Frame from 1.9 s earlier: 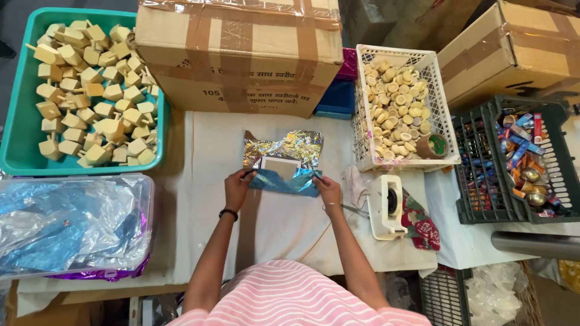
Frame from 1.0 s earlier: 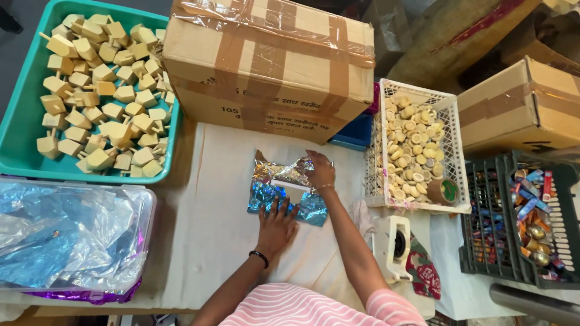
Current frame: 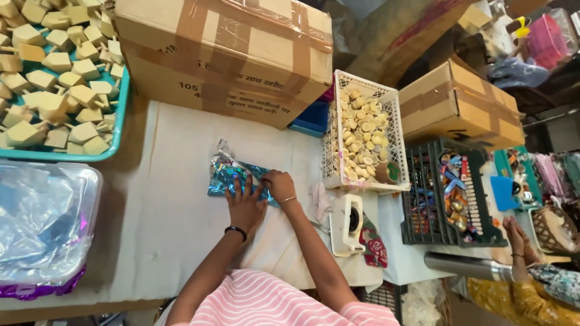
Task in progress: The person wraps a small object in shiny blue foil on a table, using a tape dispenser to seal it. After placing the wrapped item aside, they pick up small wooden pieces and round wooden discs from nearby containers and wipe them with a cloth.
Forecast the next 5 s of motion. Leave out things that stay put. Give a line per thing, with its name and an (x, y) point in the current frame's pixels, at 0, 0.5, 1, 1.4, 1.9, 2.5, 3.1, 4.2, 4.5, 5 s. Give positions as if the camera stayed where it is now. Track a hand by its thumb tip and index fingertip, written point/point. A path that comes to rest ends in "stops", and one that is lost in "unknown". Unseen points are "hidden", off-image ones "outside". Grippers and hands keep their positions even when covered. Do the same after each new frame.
left hand: (266, 201)/(262, 182) (268, 206)/(264, 184) (268, 211)/(265, 183) (261, 197)/(252, 176) (252, 202)/(257, 180) stops
right hand: (265, 181)/(263, 178) (265, 175)/(260, 171) (264, 180)/(260, 176) (263, 186)/(260, 181) (263, 194)/(258, 186) (355, 237)/(366, 228) (356, 244)/(357, 244) (362, 238)/(363, 240) (357, 245)/(368, 244) (356, 248)/(366, 248)

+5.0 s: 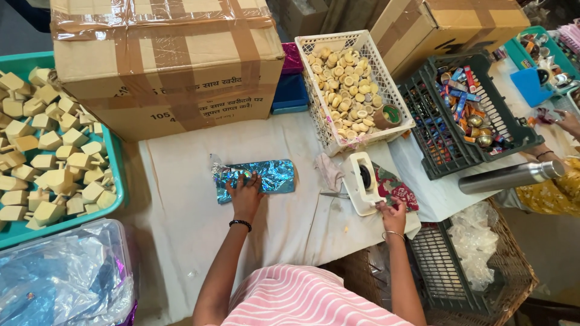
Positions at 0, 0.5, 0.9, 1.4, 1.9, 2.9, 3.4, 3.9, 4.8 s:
right hand: (380, 202)/(391, 197) (376, 206)/(389, 195) (386, 221)/(396, 210) (337, 190)/(341, 185) (318, 179)/(320, 176) (282, 183)/(290, 165) (276, 184)/(281, 170) (270, 178)/(277, 168) (269, 183)/(284, 167)

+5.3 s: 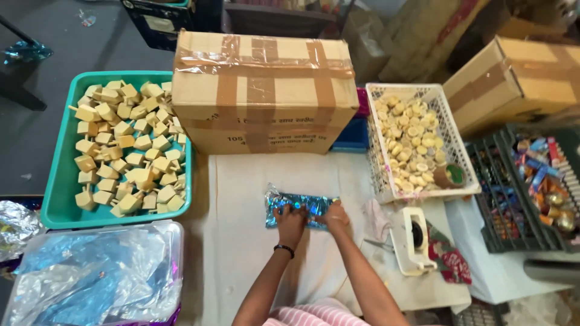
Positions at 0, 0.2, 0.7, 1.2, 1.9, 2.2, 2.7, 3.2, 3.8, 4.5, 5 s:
shiny blue foil wrapper: (302, 210) (302, 209) (301, 209) (298, 217) (295, 224) (296, 223) (298, 201) (298, 209) (296, 209) (296, 204) (302, 203)
small pink and white box: hidden hidden hidden hidden hidden hidden (300, 186) (299, 196) (291, 194) (296, 192) (308, 191)
left hand: (305, 216)/(307, 209) (306, 219)/(307, 212) (292, 224)/(270, 217) (292, 207)/(281, 198) (290, 194)/(278, 187) (288, 193)/(285, 203) (287, 199)/(281, 186) (288, 205)/(281, 184) (290, 205)/(281, 184) (291, 195)/(288, 184) (301, 199)/(295, 186)
right hand: (313, 220)/(339, 205) (311, 219)/(331, 192) (307, 204)/(303, 191) (298, 229)/(310, 221) (313, 193)/(315, 192) (313, 206)/(312, 220) (314, 201)/(313, 197) (324, 203)/(311, 184) (295, 195)/(292, 193) (307, 186)/(300, 185) (322, 200)/(314, 186)

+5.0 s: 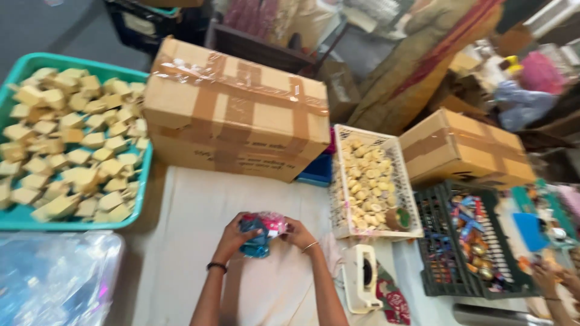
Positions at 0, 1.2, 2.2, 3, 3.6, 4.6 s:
left hand: (260, 232)/(255, 218) (266, 236)/(249, 214) (257, 221)/(245, 210) (254, 225)/(242, 218) (256, 223)/(240, 218) (251, 224)/(242, 219)
right hand: (281, 234)/(275, 219) (276, 245)/(272, 219) (260, 229)/(263, 217) (272, 216)/(275, 211) (272, 223)/(276, 218) (265, 239)/(263, 232)

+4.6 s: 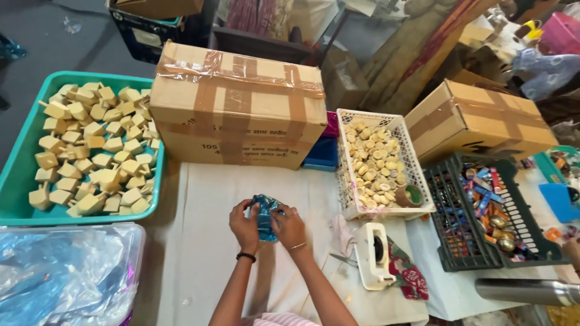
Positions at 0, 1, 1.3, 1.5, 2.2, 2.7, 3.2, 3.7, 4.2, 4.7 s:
left hand: (259, 204)/(250, 201) (259, 201)/(255, 204) (260, 210)/(258, 203) (259, 213)/(258, 206) (258, 214)/(260, 210) (255, 223)/(259, 210) stops
right hand: (273, 218)/(271, 212) (271, 212)/(267, 208) (271, 212)/(271, 203) (270, 215)/(271, 205) (270, 215)/(269, 212) (270, 217)/(269, 212) (336, 247)/(334, 241) (384, 274)/(387, 274) stops

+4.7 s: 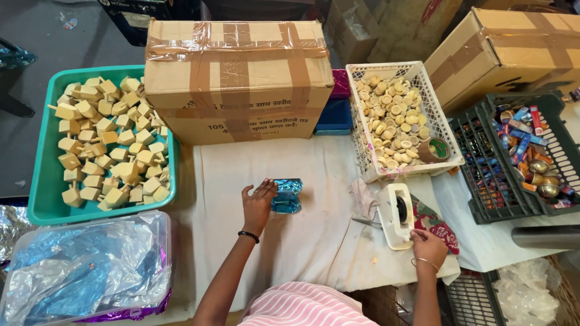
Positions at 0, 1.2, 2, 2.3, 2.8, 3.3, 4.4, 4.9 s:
right hand: (412, 232)/(416, 231) (414, 245)/(421, 236) (410, 245)/(426, 233) (409, 244)/(426, 231) (425, 253)/(437, 240) (412, 221)/(433, 208) (391, 211)/(400, 202) (367, 196)/(369, 192)

